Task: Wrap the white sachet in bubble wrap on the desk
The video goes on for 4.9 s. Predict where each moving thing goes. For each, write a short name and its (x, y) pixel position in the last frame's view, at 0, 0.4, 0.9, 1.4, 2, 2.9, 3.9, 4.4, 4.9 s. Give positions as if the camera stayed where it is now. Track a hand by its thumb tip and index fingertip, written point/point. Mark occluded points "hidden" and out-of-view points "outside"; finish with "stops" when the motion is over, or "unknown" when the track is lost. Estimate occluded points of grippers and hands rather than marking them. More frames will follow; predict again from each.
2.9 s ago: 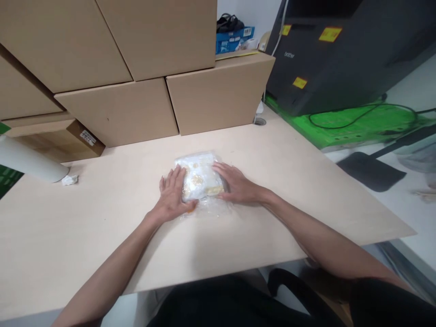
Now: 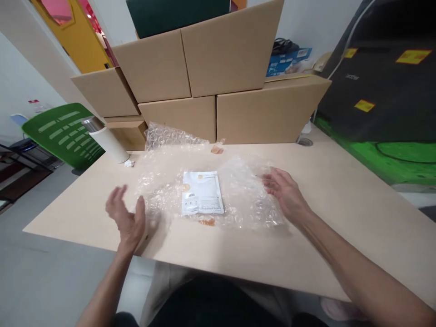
white sachet with yellow print: (202, 193) (204, 193) (205, 193) (172, 193) (164, 193) (158, 194) (155, 192) (152, 190) (184, 185)
left hand: (144, 197)/(129, 186) (199, 195)/(201, 189) (187, 191)/(185, 195) (155, 192)/(153, 194) (150, 194)/(147, 197) (150, 195)/(141, 205) (140, 194)/(138, 196) (140, 191)/(137, 192) unknown
right hand: (270, 170)/(270, 171) (261, 180)/(268, 164) (253, 191)/(257, 174) (253, 192)/(258, 176) (250, 177)/(259, 160) (152, 220)/(156, 204) (153, 215)/(156, 198) (156, 213)/(154, 199) (185, 211)/(184, 213)

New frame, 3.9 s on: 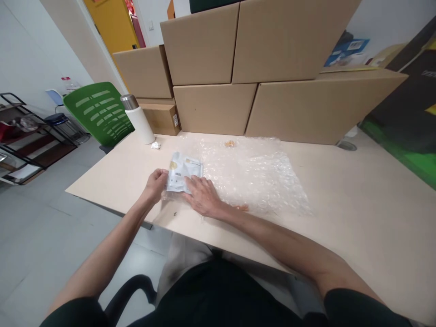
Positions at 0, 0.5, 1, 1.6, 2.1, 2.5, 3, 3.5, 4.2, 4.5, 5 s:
white sachet with yellow print: (185, 173) (183, 170) (216, 169) (214, 171) (238, 178) (254, 171) (252, 168) (265, 202) (241, 177) stops
clear bubble wrap sheet: (233, 175) (231, 173) (240, 173) (239, 171) (253, 173) (253, 170) (253, 167) (265, 207) (243, 183) stops
right hand: (181, 194)/(183, 179) (184, 192)/(181, 179) (214, 194)/(214, 196) (222, 174)/(217, 177) unknown

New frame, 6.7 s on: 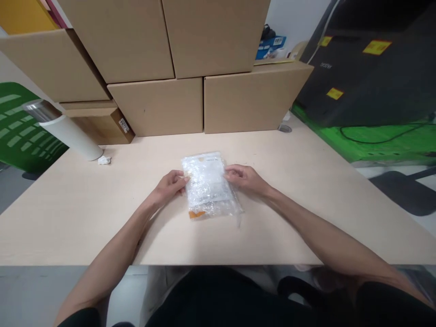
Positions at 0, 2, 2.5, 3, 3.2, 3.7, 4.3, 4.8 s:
white sachet with yellow print: (206, 181) (209, 192) (209, 192) (210, 187) (211, 185) (205, 172) (191, 185) (202, 176)
clear bubble wrap sheet: (210, 185) (207, 185) (207, 185) (210, 181) (212, 181) (207, 170) (207, 171) (224, 171)
right hand: (225, 177)/(222, 173) (224, 191)/(224, 170) (224, 191)/(221, 173) (225, 181)/(226, 169) (227, 174)/(229, 167) (215, 167)/(213, 161) (221, 168)/(229, 157) (245, 166)/(251, 154)

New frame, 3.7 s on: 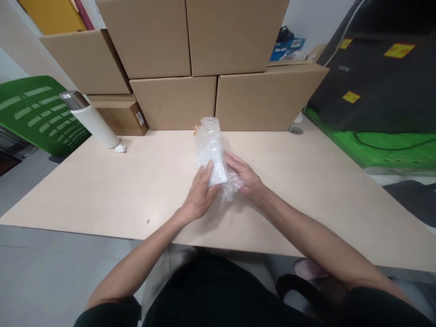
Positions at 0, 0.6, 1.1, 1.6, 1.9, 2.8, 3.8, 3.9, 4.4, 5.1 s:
white sachet with yellow print: (213, 163) (199, 173) (210, 168) (210, 165) (217, 168) (194, 168) (175, 168) (174, 164) (212, 163) (221, 162)
clear bubble wrap sheet: (215, 161) (215, 162) (230, 164) (233, 163) (226, 163) (223, 168) (219, 170) (217, 167) (231, 162) (239, 159)
left hand: (219, 186)/(212, 161) (197, 173)/(195, 159) (217, 194)/(215, 172) (202, 175)/(205, 175) (154, 173)/(148, 158) (180, 167)/(177, 171) (167, 166)/(159, 171) (167, 157)/(163, 165) (217, 171)/(220, 167) (210, 150)/(211, 149)
right hand: (223, 158)/(221, 153) (228, 160)/(237, 151) (251, 160)/(259, 150) (257, 161)/(263, 150) (266, 162)/(272, 150) (268, 167)/(270, 157) (173, 178)/(171, 175) (176, 174)/(172, 172) (224, 166)/(219, 172) (229, 153)/(221, 161)

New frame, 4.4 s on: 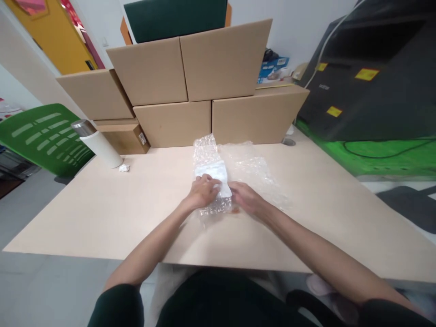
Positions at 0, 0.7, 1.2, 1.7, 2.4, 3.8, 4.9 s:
white sachet with yellow print: (213, 180) (220, 179) (249, 174) (253, 185) (217, 181) (216, 185) (214, 183)
clear bubble wrap sheet: (230, 178) (238, 175) (252, 171) (252, 183) (222, 188) (219, 190) (218, 189)
left hand: (218, 187)/(221, 183) (210, 169)/(211, 167) (261, 189)/(262, 179) (246, 173)/(244, 160) unknown
right hand: (224, 183)/(220, 188) (228, 171)/(221, 177) (270, 170)/(268, 170) (253, 171)/(252, 171) (220, 174)/(221, 163) unknown

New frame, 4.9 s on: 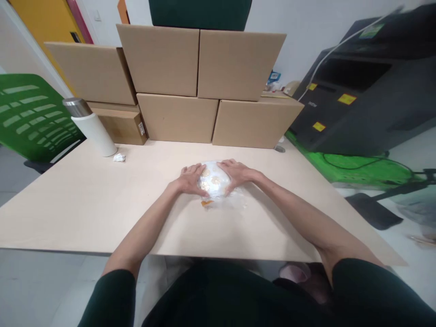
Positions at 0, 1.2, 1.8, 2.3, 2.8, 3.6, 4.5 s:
white sachet with yellow print: (214, 181) (218, 182) (198, 168) (205, 175) (196, 181) (165, 179) (171, 176)
clear bubble wrap sheet: (218, 186) (227, 182) (221, 181) (226, 174) (211, 182) (208, 181) (207, 178)
left hand: (208, 198)/(206, 167) (214, 178)/(217, 168) (189, 167)/(181, 156) (181, 167)/(180, 171) (152, 183)/(150, 176) (144, 183)/(142, 188) (155, 165)/(160, 170)
right hand: (223, 195)/(215, 164) (240, 174)/(239, 166) (267, 160)/(259, 165) (260, 162)/(261, 162) (248, 175)/(255, 166) (247, 178)/(253, 170) (175, 172)/(167, 177)

